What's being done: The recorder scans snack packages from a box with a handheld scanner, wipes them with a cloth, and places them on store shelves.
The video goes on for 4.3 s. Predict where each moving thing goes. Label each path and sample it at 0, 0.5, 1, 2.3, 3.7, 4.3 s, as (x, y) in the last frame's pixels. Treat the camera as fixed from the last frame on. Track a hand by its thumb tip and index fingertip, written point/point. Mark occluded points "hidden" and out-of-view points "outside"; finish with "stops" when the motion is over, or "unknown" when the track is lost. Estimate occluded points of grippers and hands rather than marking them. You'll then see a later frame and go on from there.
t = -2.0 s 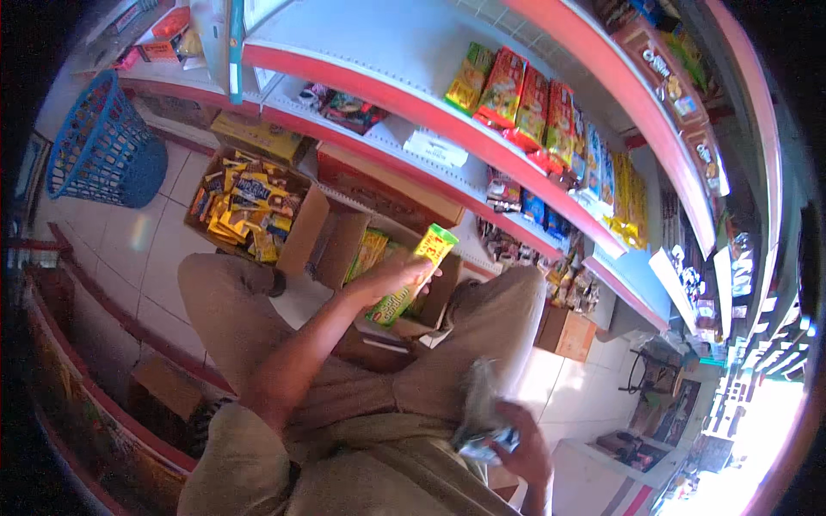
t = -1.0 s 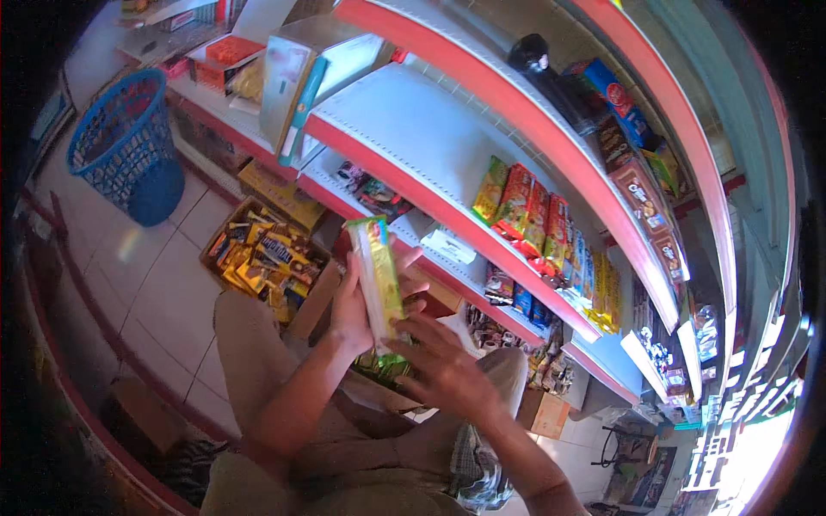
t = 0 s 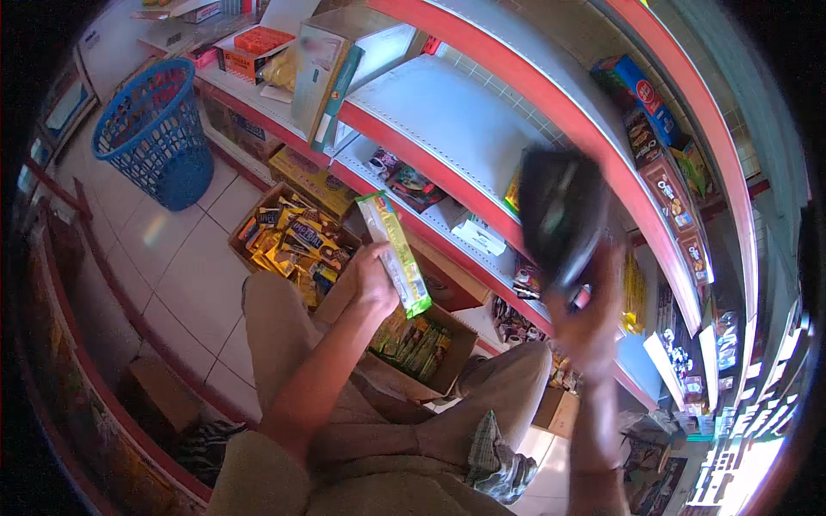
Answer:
black handheld barcode scanner: (565, 226) (493, 341) (498, 325) (586, 80) stops
green and yellow biscuit pack: (394, 254) (423, 254) (423, 255) (437, 281) (504, 165) (504, 165)
left hand: (385, 241)/(394, 220) (418, 257)/(413, 244) (422, 261)/(414, 244) (429, 257)/(452, 259) (416, 288)/(411, 263) (444, 352)/(441, 347)
right hand: (545, 287)/(581, 238) (470, 383)/(474, 358) (474, 362)/(480, 347) (478, 270)/(472, 234) (418, 306)/(422, 289) (393, 376)/(398, 373)

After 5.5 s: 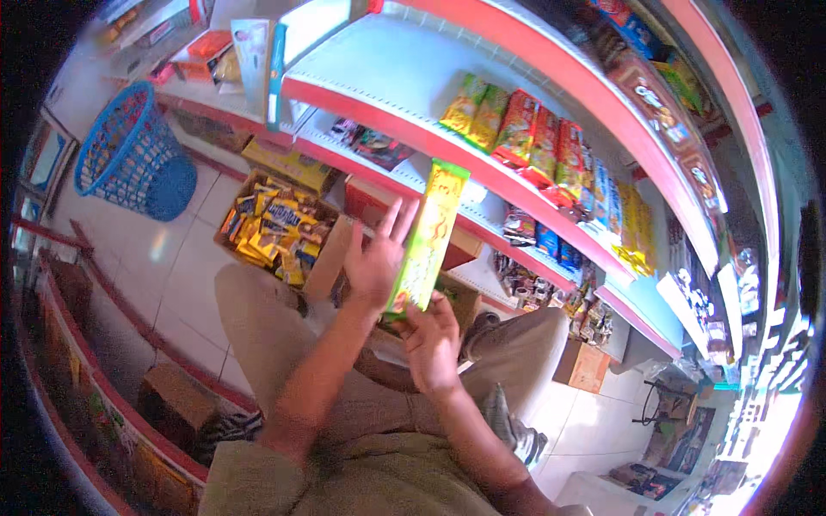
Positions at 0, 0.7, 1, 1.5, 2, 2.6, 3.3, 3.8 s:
green checkered cloth: (514, 426) (484, 377) (424, 275) (582, 222) (493, 350) (469, 255) (490, 397) (503, 413)
green and yellow biscuit pack: (427, 241) (427, 257) (445, 260) (439, 258) (420, 250) (435, 266) (434, 277) (451, 293)
left hand: (353, 216)/(403, 198) (369, 224)/(441, 214) (391, 246)/(421, 233) (430, 247)/(445, 218) (394, 227)/(453, 229) (409, 258)/(455, 249) (417, 244)/(462, 237) (455, 278)/(476, 276)
right hand: (414, 306)/(418, 294) (471, 407)/(486, 385) (440, 270)/(444, 236) (633, 192)/(632, 172) (532, 327)/(529, 314) (483, 211)/(476, 175) (455, 426)/(484, 394) (468, 246)/(483, 229)

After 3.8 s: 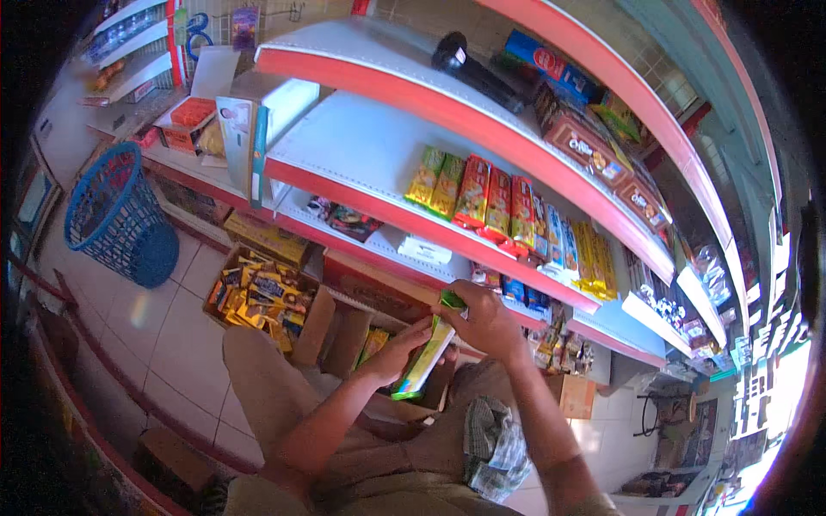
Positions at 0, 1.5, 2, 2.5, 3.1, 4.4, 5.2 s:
black handheld barcode scanner: (472, 71) (422, 355) (422, 342) (461, 56) (475, 67) stops
green and yellow biscuit pack: (430, 346) (353, 289) (356, 287) (377, 290) (380, 282) (448, 179) hidden
left hand: (432, 332)/(450, 329) (339, 274)/(376, 264) (344, 274)/(375, 265) (369, 289)/(368, 254) (381, 287)/(371, 261) (382, 285)/(386, 288) (419, 375)/(412, 364)
right hand: (439, 304)/(450, 287) (460, 391)/(440, 343) (459, 382)/(440, 328) (479, 88)/(478, 47) (459, 177)/(462, 130) (439, 213)/(441, 199) (367, 363)/(372, 356)

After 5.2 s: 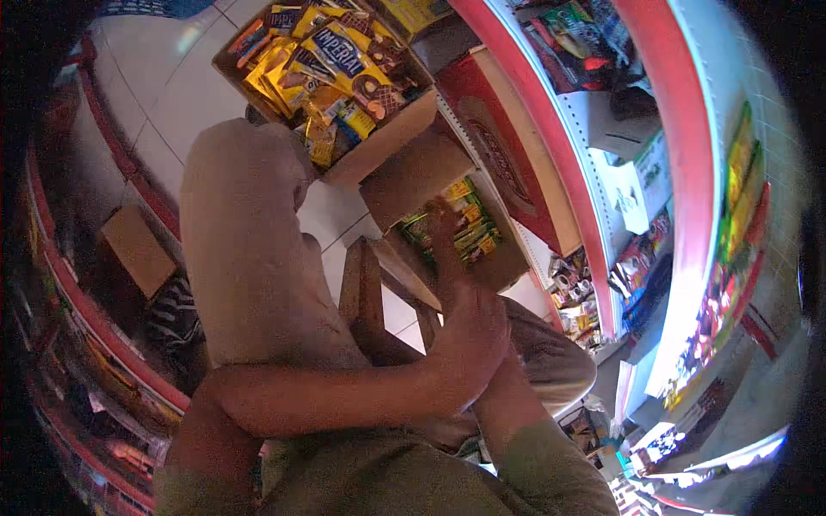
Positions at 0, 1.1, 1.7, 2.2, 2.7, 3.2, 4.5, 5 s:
green checkered cloth: outside outside (486, 470) (693, 349) outside (531, 364) (479, 479) (479, 479)
green and yellow biscuit pack: hidden (583, 357) (568, 351) (545, 330) (533, 324) (511, 290) (624, 499) (547, 360)
left hand: (482, 341)/(484, 311) (559, 364)/(582, 300) (540, 286)/(614, 301) (545, 349)/(587, 292) (557, 329)/(601, 293) (490, 213)/(572, 244) (522, 246)/(572, 269) (523, 302)/(599, 322)
right hand: (422, 204)/(433, 199) (507, 405)/(535, 398) (459, 437)/(485, 425) (692, 280)/(732, 264) unknown

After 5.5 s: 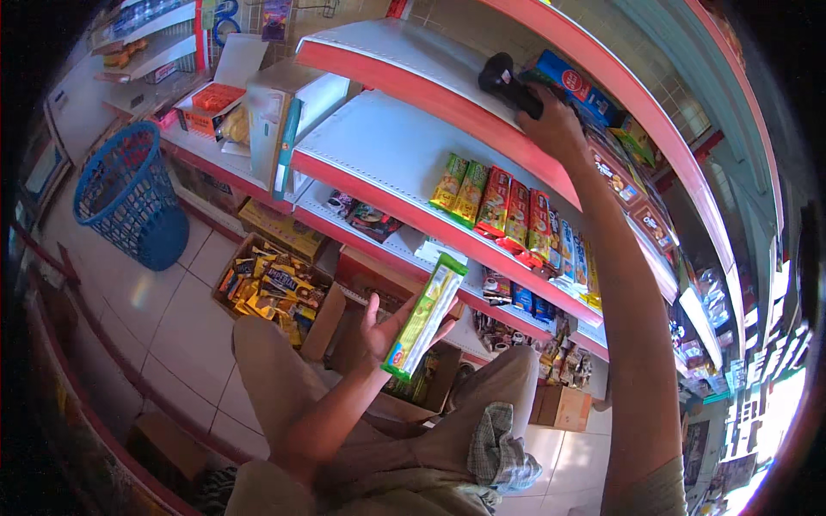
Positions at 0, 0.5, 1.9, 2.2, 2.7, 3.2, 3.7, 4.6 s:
black handheld barcode scanner: (508, 85) (517, 324) (505, 68) (504, 77) (506, 79) stops
green and yellow biscuit pack: (425, 316) (424, 321) (420, 314) (426, 311) (438, 337) (468, 200) (467, 186) (475, 190)
left hand: (370, 291)/(436, 285) (363, 294)/(440, 289) (414, 315)/(426, 278) (425, 313)/(410, 275) (416, 346)/(434, 323) (357, 253)/(355, 240) (371, 266)/(371, 258) (380, 277)/(378, 269)
right hand: (515, 113)/(526, 83) (528, 378)/(529, 337) (516, 89)/(519, 62) (512, 98)/(520, 71) (463, 331)/(454, 297) (491, 240)/(492, 231) (457, 201)/(471, 184) (457, 225)/(464, 199)

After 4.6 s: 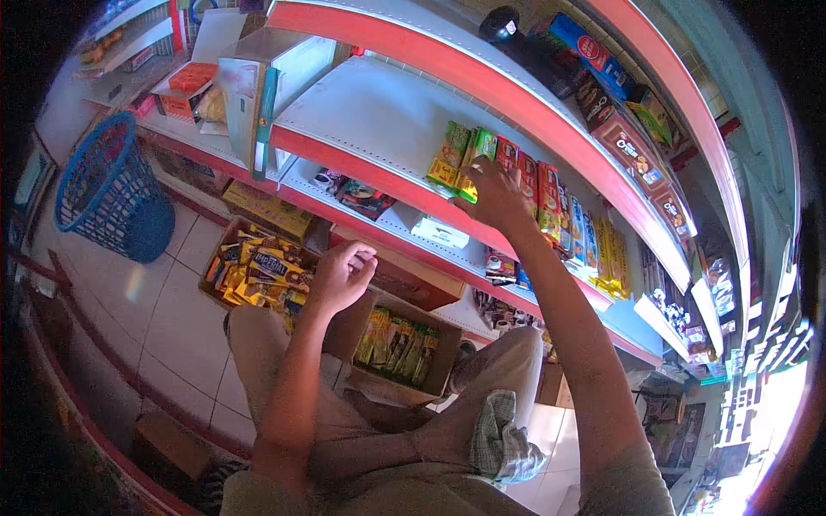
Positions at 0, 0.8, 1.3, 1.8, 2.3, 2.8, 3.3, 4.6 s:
green checkered cloth: (503, 439) (503, 439) (503, 439) (503, 439) (503, 439) (503, 439) (503, 439) (429, 343)
green and yellow biscuit pack: hidden hidden hidden hidden hidden hidden (400, 335) (434, 335)
left hand: (374, 262)/(371, 253) (376, 262)/(374, 255) (368, 259)/(365, 251) (412, 370)/(404, 361) (411, 349)/(402, 339) (353, 292)/(343, 282) (358, 303)/(406, 282) (402, 303)/(448, 298)
right hand: (459, 201)/(466, 172) (458, 171)/(463, 163) (480, 152)/(483, 141) (387, 364)/(386, 363) (357, 369)/(358, 367) (391, 313)/(382, 312) (395, 393)/(394, 382) (434, 391)/(445, 355)

